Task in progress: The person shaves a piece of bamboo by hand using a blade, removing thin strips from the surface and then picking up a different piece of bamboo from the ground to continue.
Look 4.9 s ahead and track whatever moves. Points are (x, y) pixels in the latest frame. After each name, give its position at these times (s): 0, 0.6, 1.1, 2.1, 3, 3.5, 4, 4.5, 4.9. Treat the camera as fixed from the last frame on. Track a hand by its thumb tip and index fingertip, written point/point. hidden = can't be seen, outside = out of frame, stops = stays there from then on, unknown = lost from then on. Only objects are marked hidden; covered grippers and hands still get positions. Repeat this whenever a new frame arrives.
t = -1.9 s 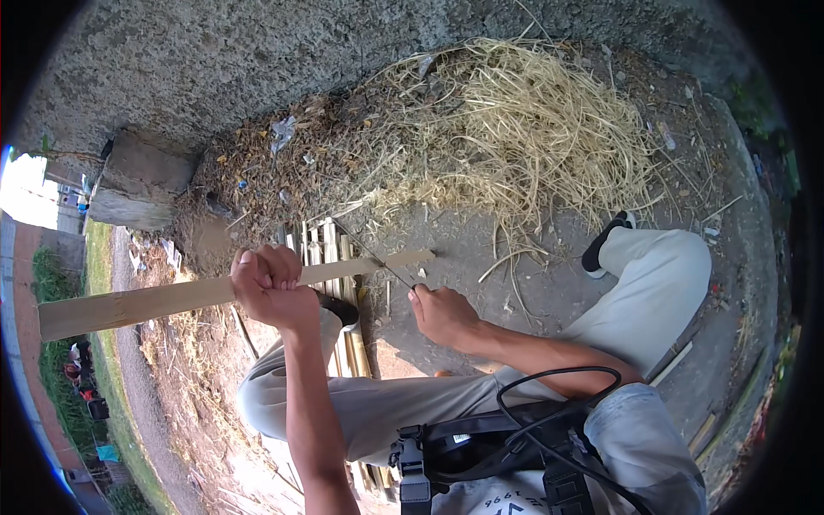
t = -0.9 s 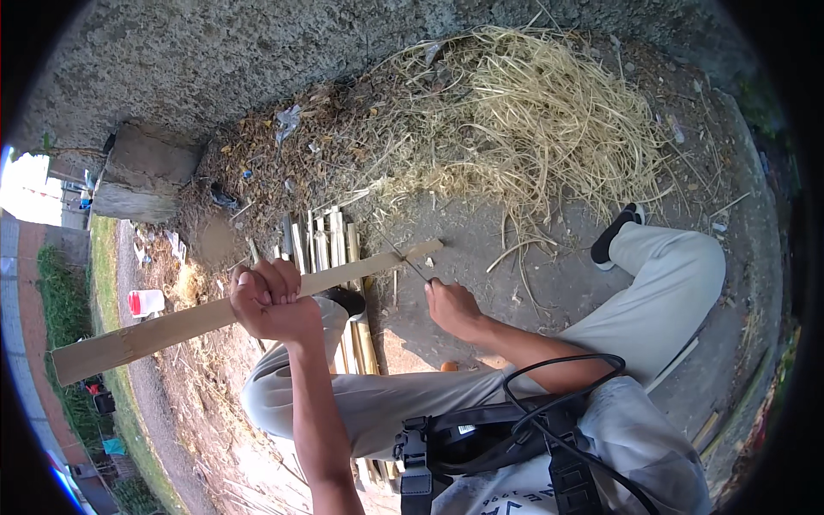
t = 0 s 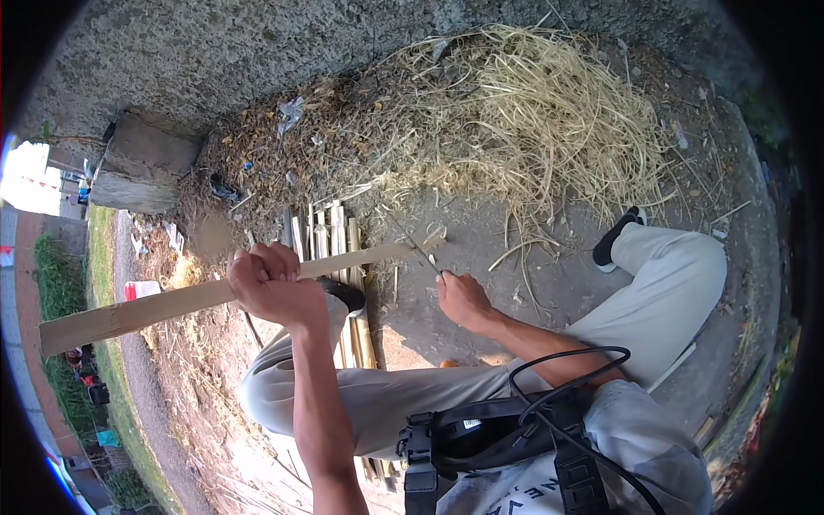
long flat bamboo strip: (309, 269) (307, 266) (303, 265) (306, 275) (296, 267) (294, 261) (328, 255) (335, 271) (337, 264)
long knife with wooden handle: (422, 252) (396, 259) (433, 259) (437, 259) (457, 259) (469, 263) (370, 246) (410, 259) (425, 257)
left hand: (235, 249)/(254, 278) (219, 249)/(235, 278) (228, 257)/(240, 282) (229, 261)/(248, 291) (231, 251)/(240, 274) (222, 239)/(234, 263) (269, 249)/(271, 271) (280, 270)/(283, 287) (287, 265)/(288, 282)
right hand: (438, 278)/(444, 281) (427, 286)/(431, 287) (442, 285)/(446, 285) (440, 278)/(447, 285) (466, 278)/(471, 284) (481, 287)/(485, 291) (418, 281)/(425, 286) (429, 286)/(435, 288) (438, 282)/(444, 289)

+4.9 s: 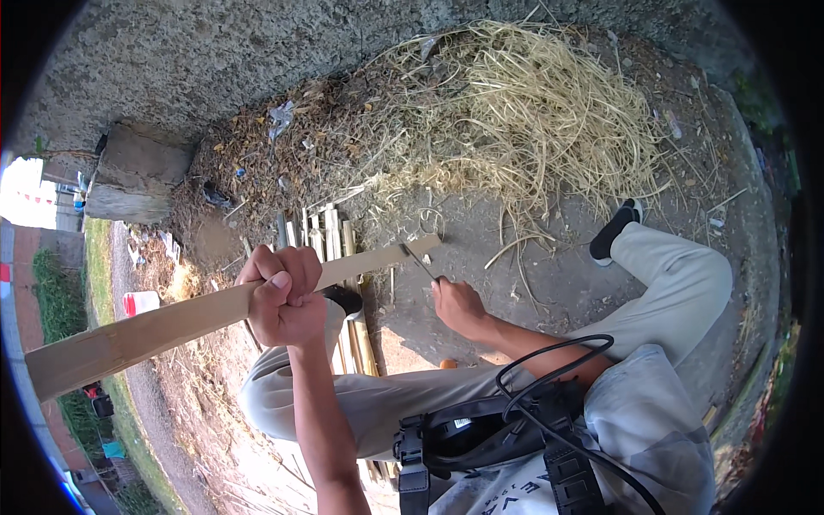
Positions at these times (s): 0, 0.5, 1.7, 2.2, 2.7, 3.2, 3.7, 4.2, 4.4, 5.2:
long flat bamboo strip: (328, 272) (322, 269) (304, 262) (297, 264) (302, 266) (318, 265) (283, 239) (403, 137) (462, 119) (514, 105)
long knife with wooden handle: (418, 260) (442, 261) (389, 257) (408, 254) (348, 248) (368, 244) (416, 213) (436, 131) (441, 69) (525, 103)
left hand: (279, 275)/(281, 291) (261, 265)/(266, 283) (242, 252)/(247, 272) (238, 253)/(242, 273) (252, 248)/(257, 271) (272, 251)/(275, 271) (249, 197)/(265, 218) (419, 177)/(390, 169) (433, 180)/(418, 148) (467, 182)/(463, 174)
right hand: (432, 284)/(438, 290) (448, 281)/(454, 285) (432, 287)/(437, 290) (433, 279)/(440, 287) (400, 291)/(407, 296) (405, 288)/(411, 293) (424, 262)/(435, 266) (411, 206)/(433, 191) (444, 181)/(465, 175) (486, 162)/(511, 162)

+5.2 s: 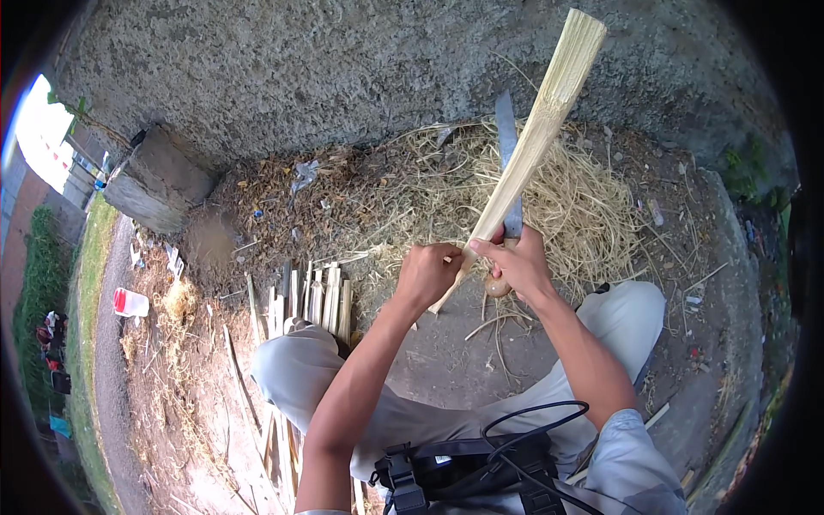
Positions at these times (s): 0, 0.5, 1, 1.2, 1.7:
long flat bamboo strip: (503, 197) (510, 197) (544, 184) (574, 188) (586, 197)
long knife with wooden handle: (512, 196) (514, 189) (571, 178) (627, 167) (636, 211)
left hand: (459, 257)/(457, 250) (441, 246)/(440, 242) (432, 260)/(421, 233) (441, 286)/(429, 248) (412, 262)/(394, 217)
right hand: (475, 241)/(496, 243) (477, 242)/(497, 245) (524, 198)/(538, 205) (576, 175)/(589, 188) (665, 174)/(661, 186)

